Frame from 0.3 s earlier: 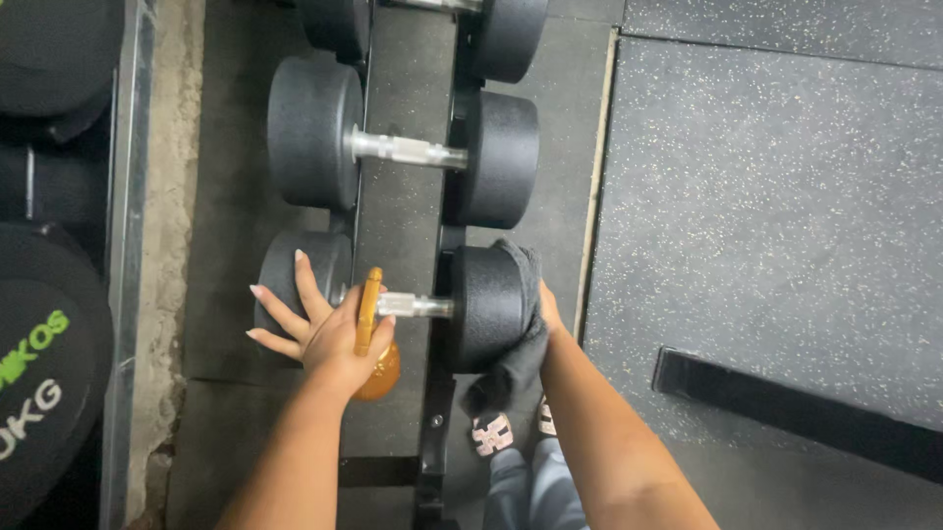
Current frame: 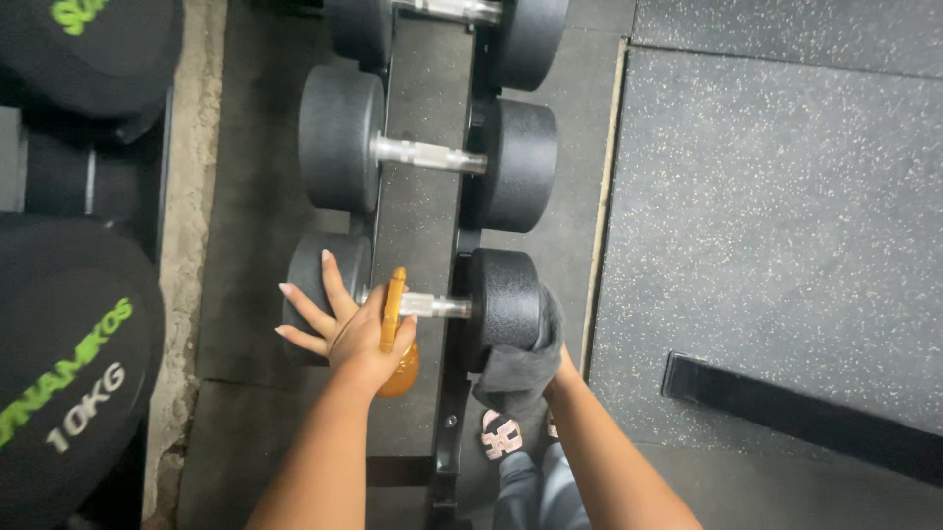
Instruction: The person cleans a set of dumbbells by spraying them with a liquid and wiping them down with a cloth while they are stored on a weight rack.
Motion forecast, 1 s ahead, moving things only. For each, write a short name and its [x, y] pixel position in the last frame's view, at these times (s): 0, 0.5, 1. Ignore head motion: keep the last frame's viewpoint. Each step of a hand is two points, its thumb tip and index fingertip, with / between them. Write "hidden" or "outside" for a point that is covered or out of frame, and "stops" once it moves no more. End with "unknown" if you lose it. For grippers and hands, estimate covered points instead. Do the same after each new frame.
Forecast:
dark gray cloth: [525, 364] [494, 316] [479, 328]
left hand: [412, 323]/[398, 289] [412, 326]/[397, 297] [414, 338]/[401, 312]
right hand: [523, 305]/[506, 302] [499, 255]/[517, 241] [479, 392]/[469, 341]

